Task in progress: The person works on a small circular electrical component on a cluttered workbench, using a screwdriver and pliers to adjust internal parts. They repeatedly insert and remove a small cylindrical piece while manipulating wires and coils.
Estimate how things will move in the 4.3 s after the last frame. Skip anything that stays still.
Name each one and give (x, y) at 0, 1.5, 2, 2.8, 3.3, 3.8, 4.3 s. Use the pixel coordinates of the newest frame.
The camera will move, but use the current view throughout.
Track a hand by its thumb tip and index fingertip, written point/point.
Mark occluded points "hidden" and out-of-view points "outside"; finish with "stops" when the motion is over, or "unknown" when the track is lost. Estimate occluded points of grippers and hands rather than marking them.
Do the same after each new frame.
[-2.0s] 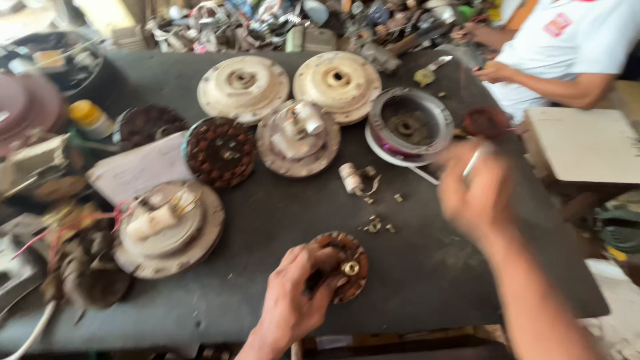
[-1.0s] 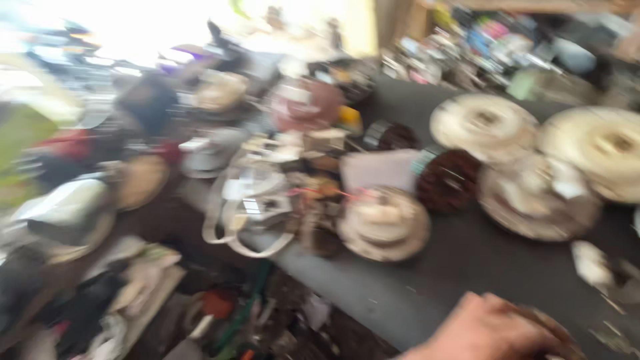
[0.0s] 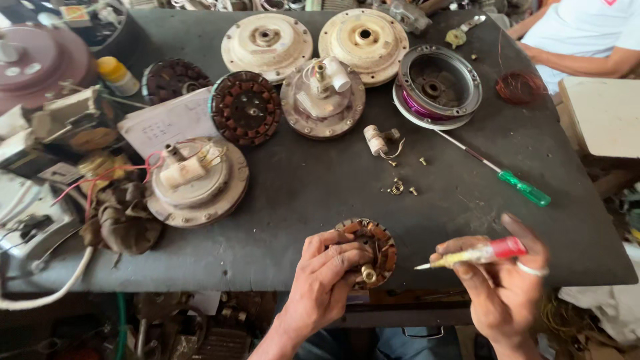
small copper-wound fan stator with metal shaft: (366, 254) (361, 244) (359, 242) (358, 247) (358, 248) (359, 250) (353, 247)
yellow tester screwdriver with red cap: (475, 255) (412, 283) (376, 275) (423, 274) (409, 262) (381, 264) (362, 233)
right hand: (461, 266)/(507, 220) (421, 312)/(405, 271) (377, 299)/(386, 279) (414, 306)/(416, 277) (396, 304)/(414, 285) (388, 305)/(403, 268) (381, 264)/(389, 204)

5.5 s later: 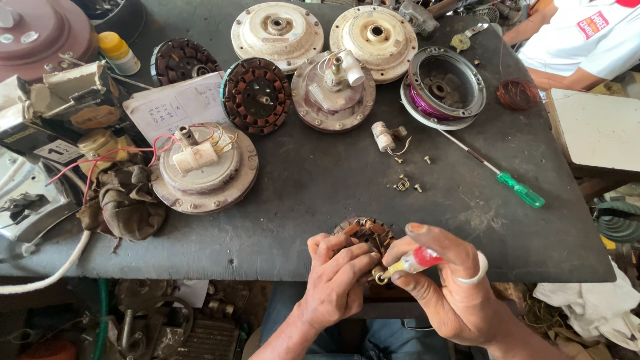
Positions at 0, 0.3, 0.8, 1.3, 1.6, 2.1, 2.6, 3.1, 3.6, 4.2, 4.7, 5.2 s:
small copper-wound fan stator with metal shaft: (366, 243) (364, 245) (367, 245) (369, 242) (376, 253) (377, 260) (384, 276) (384, 271) (370, 255) (353, 244) (399, 240) (411, 250)
yellow tester screwdriver with red cap: (410, 263) (427, 259) (487, 252) (464, 258) (513, 230) (599, 328) (599, 328) (599, 328) (599, 328) (599, 328) hidden hidden
left hand: (365, 273)/(374, 256) (379, 273)/(380, 276) (375, 270)/(382, 274) (359, 267)/(375, 254) (361, 266)/(367, 247) (367, 266)/(372, 242) (373, 266)/(375, 238) (384, 274)/(391, 246) (381, 271)/(371, 256) (339, 234)/(353, 207) (392, 206)/(391, 193) (409, 216)/(409, 195)
right hand: (400, 280)/(413, 231) (403, 272)/(425, 222) (429, 242)/(447, 204) (416, 238)/(420, 216) (460, 216)/(486, 207) (412, 269)/(407, 238) (411, 264)/(382, 248) (407, 276)/(402, 286) (391, 261)/(381, 252) (351, 229)/(360, 225) (449, 179)/(435, 166) (466, 195)/(460, 188)

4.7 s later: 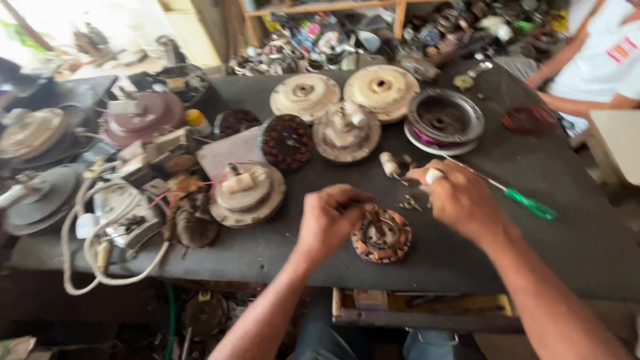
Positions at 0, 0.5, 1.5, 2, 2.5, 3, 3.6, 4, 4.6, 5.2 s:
small copper-wound fan stator with metal shaft: (381, 236) (390, 243) (395, 246) (392, 245) (390, 242) (375, 238) (382, 239) (386, 256) (391, 245) (382, 236)
yellow tester screwdriver with red cap: hidden hidden hidden hidden (457, 215) (470, 193) stops
left hand: (371, 208)/(371, 200) (384, 215)/(385, 200) (375, 213)/(373, 209) (373, 213)/(370, 210) (373, 214)/(370, 209) (364, 214)/(369, 205) (374, 233)/(376, 220) (388, 246)/(385, 237) (387, 242)/(391, 224) (390, 251)/(378, 221)
right hand: (428, 187)/(414, 178) (453, 200)/(443, 194) (409, 251)/(405, 230) (404, 250)/(397, 230) (440, 227)/(439, 212) (378, 228)/(375, 214) (493, 284)/(488, 251) (460, 265)/(451, 240) (543, 318)/(529, 289) (397, 230)/(385, 212)

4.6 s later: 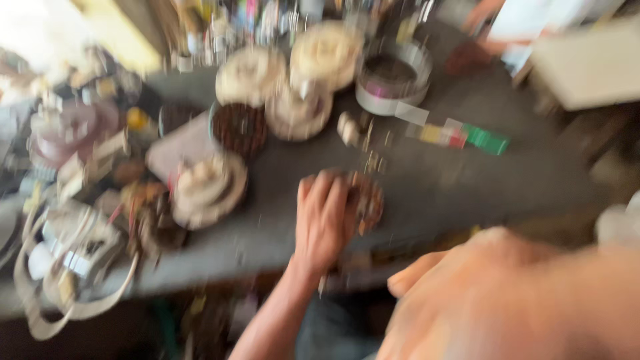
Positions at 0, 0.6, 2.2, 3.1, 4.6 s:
small copper-wound fan stator with metal shaft: (362, 203) (353, 196) (338, 192) (356, 200) (344, 190)
left hand: (358, 200)/(359, 181) (363, 210)/(346, 181) (344, 196)/(348, 184) (350, 212)/(338, 183) (340, 202)/(341, 185)
right hand: (512, 244)/(497, 218) (367, 187)/(353, 171) unknown

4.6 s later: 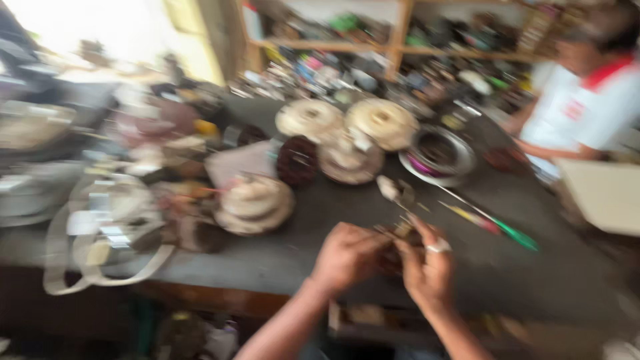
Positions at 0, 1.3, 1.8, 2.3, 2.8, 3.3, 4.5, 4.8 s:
small copper-wound fan stator with metal shaft: (392, 252) (413, 269) (415, 269) (413, 268) (410, 263) (401, 266) (412, 268) (410, 267)
left hand: (385, 262)/(392, 246) (398, 266)/(408, 258) (400, 270)/(418, 260) (402, 269)/(413, 257) (401, 269)/(412, 262) (395, 283)/(400, 263) (406, 270)/(407, 258) (403, 271)/(405, 254)
right hand: (407, 247)/(415, 225) (418, 267)/(421, 259) (430, 265)/(435, 268) (428, 262)/(431, 262) (433, 250)/(440, 243) (414, 253)/(413, 243) (419, 259)/(412, 248) (415, 261)/(409, 247)

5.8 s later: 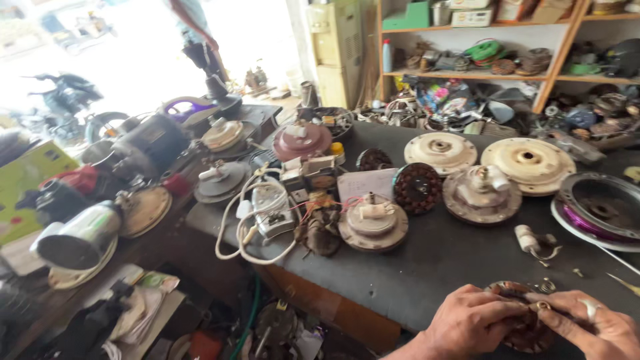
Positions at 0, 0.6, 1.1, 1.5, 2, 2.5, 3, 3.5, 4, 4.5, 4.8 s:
small copper-wound fan stator with metal shaft: (520, 316) (515, 315) (513, 313) (522, 319) (526, 317) (518, 308) (511, 298) (528, 308) (533, 316) (526, 305) (520, 296)
left hand: (510, 328)/(518, 314) (508, 316)/(512, 314) (507, 317)/(511, 310) (520, 319)/(515, 313) (523, 322)/(522, 308) (521, 320)/(514, 306) (504, 312)/(510, 298) (530, 322)/(530, 305) (533, 324)/(534, 318) (519, 325)/(526, 313) (522, 319)/(521, 307)
right hand: (541, 302)/(532, 294) (538, 306)/(528, 300) (529, 335)/(525, 305) (547, 348)/(531, 314) (557, 351)/(537, 315) (553, 349)/(534, 309) (555, 353)/(527, 305) (566, 354)/(542, 312) outside/(545, 316) (554, 339)/(557, 300) (543, 313)/(545, 302)

